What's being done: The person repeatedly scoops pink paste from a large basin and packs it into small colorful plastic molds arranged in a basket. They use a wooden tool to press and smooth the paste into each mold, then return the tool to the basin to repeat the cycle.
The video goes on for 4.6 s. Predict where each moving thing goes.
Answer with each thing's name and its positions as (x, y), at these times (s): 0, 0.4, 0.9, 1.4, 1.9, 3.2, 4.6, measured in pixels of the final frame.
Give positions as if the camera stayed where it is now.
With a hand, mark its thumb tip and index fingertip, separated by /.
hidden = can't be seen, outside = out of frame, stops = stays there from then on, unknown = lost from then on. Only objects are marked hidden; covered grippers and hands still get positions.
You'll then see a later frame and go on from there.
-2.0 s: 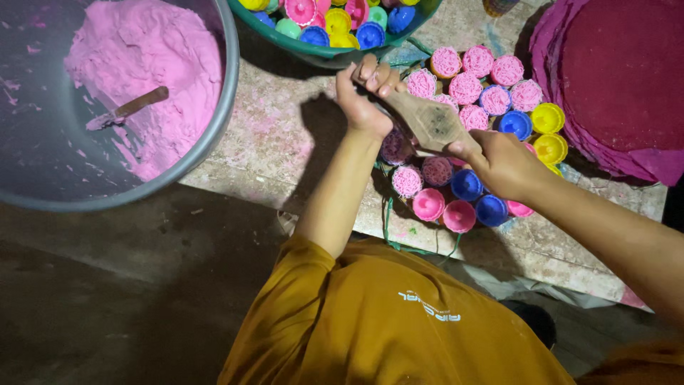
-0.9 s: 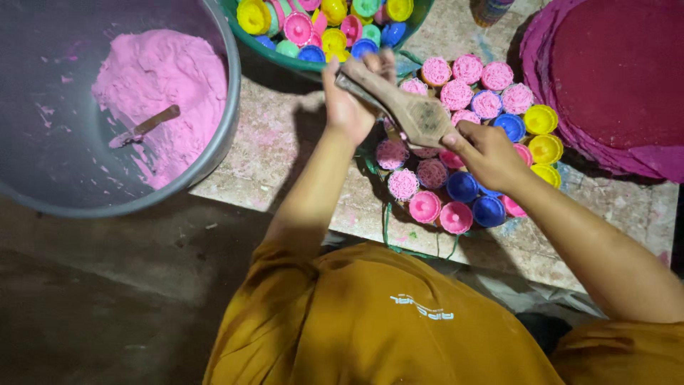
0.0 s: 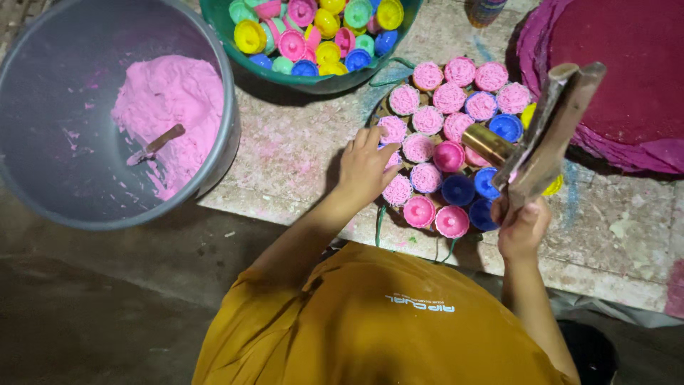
wooden dough press with brass cylinder: (531, 166) (624, 176) outside outside outside outside (41, 119)
left hand: (396, 168)/(396, 146) (451, 154)/(449, 144) (495, 141)/(514, 130) (500, 128)/(519, 104) (491, 117)/(499, 74) outside/(22, 190) (95, 131)/(86, 119)
right hand: (541, 213)/(510, 184) (633, 226)/(592, 196) outside outside outside/(663, 174) (132, 76)/(107, 55) (74, 55)/(63, 49)

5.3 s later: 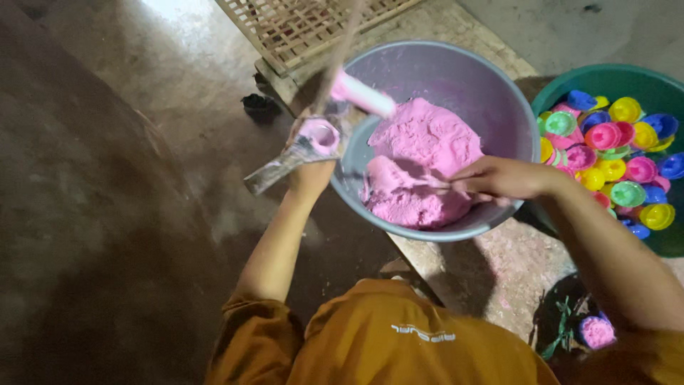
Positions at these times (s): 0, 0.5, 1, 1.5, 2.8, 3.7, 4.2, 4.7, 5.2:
wooden dough press with brass cylinder: (325, 123) (416, 161) (430, 181) (461, 164) (453, 161) (426, 136) (419, 133) (565, 216) outside
wooden-handled spatula: (440, 184) (465, 175) (463, 199) (510, 175) (503, 186) (446, 212) (449, 198) (456, 160) (456, 160)
left hand: (337, 142)/(325, 124) (422, 181)/(414, 161) (424, 199)/(427, 183) (474, 184)/(469, 159) (457, 175)/(451, 136) (441, 150)/(411, 98) (430, 146)/(418, 106) (493, 241)/(508, 246) outside/(637, 349)
right hand: (457, 187)/(443, 195) (501, 180)/(493, 177) (507, 232)/(492, 206) (566, 189)/(550, 175) (552, 218)/(542, 196) (480, 234)/(474, 212) (473, 225)/(466, 205) outside/(654, 148) outside

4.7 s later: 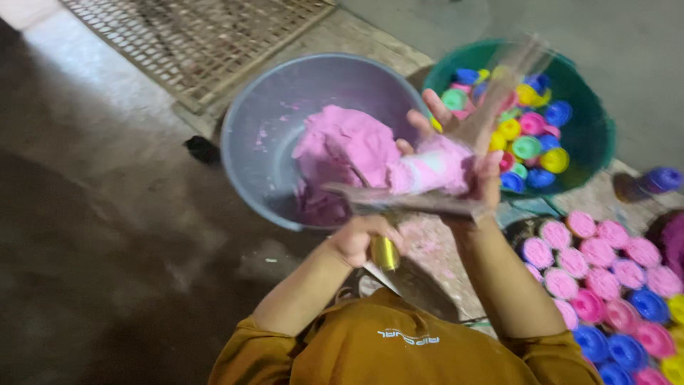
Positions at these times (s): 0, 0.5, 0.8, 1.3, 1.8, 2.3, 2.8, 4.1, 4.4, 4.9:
wooden dough press with brass cylinder: (433, 187) (560, 339) outside outside outside outside (646, 357) (598, 285) (607, 274) (614, 277)
round basket tray of colorful molds: (604, 299) (604, 299) (604, 299) (604, 299) (585, 291) (590, 287) (613, 286) stops
left hand: (389, 228)/(406, 229) (524, 338)/(520, 299) outside (556, 301)/(568, 261) (480, 268)/(478, 241) (511, 216)/(513, 198) (602, 250)/(665, 234) (539, 174)/(558, 187) (556, 160)/(575, 177) (565, 162)/(584, 177)
right hand: (500, 164)/(480, 105) outside outside outside outside outside outside (642, 330)/(607, 361) (638, 325)/(621, 354) (646, 321)/(638, 364)

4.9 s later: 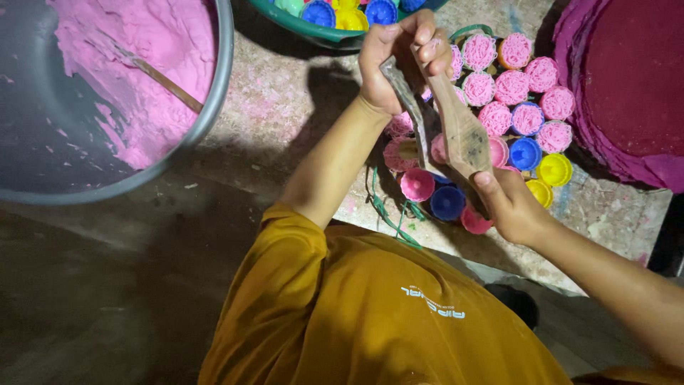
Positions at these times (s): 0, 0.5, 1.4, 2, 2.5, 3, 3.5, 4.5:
wooden dough press with brass cylinder: (454, 144) (468, 139) (556, 195) (572, 205) (568, 208) (492, 192) (497, 158) (487, 146)
left hand: (392, 31)/(415, 45) (414, 54)/(448, 68) (377, 171)/(391, 164) (383, 171)/(389, 164) (386, 163)/(386, 159) (443, 94)/(498, 80) (426, 59)/(440, 84) (425, 49)/(433, 74)
right hand: (483, 172)/(482, 202) (496, 182)/(475, 181) (551, 254)/(519, 209) (561, 266)/(532, 220) (559, 271)/(531, 225) (525, 218)/(482, 236) (527, 176)/(513, 213) (513, 167)/(509, 188)

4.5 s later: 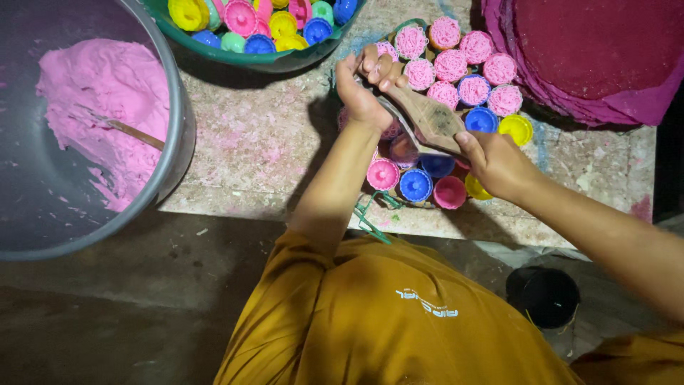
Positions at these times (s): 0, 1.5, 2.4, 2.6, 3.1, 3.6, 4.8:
wooden dough press with brass cylinder: (432, 122) (479, 101) (298, 319) (176, 281) (40, 182) (41, 199) outside
wooden-handled spatula: (122, 127) (122, 127) (122, 127) (122, 127) (117, 101) (112, 77) (104, 136)
left hand: (352, 54)/(365, 72) (378, 165)/(392, 127) (266, 322)/(274, 310) (102, 319)/(120, 294) (94, 208)/(105, 202) (95, 196)/(79, 190) outside
right hand: (459, 134)/(467, 155) (501, 133)/(490, 141) (349, 323)/(360, 282) (312, 274)/(317, 230) (34, 86)/outside (125, 68)/(135, 66) (113, 130)/(109, 131)

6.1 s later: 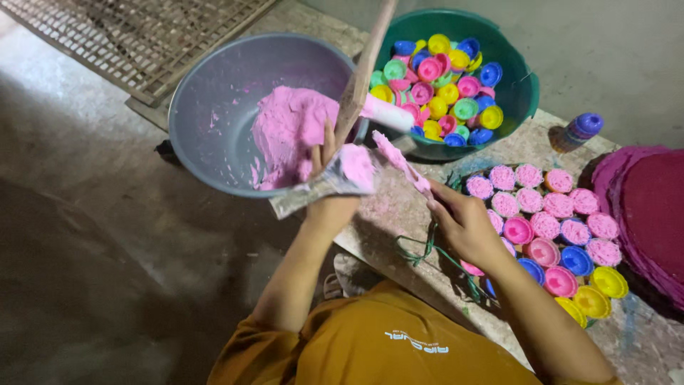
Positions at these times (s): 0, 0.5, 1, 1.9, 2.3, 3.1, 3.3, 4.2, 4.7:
wooden dough press with brass cylinder: (348, 155) (356, 156) (376, 174) (264, 166) (259, 144) (476, 237) (517, 242) (540, 254) (527, 245)
wooden-handled spatula: (414, 176) (409, 182) (403, 186) (319, 169) (308, 105) stops
left hand: (366, 171)/(356, 143) (371, 173)/(358, 139) (383, 189)/(369, 155) (264, 181)/(249, 157) (270, 184)/(276, 172) (451, 254)/(460, 230) (495, 254)/(524, 233) (469, 180)/(486, 178) (461, 168)/(475, 176)
right hand: (428, 209)/(419, 190) (417, 210)/(408, 193) (421, 202)/(408, 195) (366, 180)/(355, 164) (318, 70)/(307, 32) (492, 268)/(521, 229) (535, 274)/(577, 210) (590, 290)/(556, 323) (553, 279)/(539, 289)

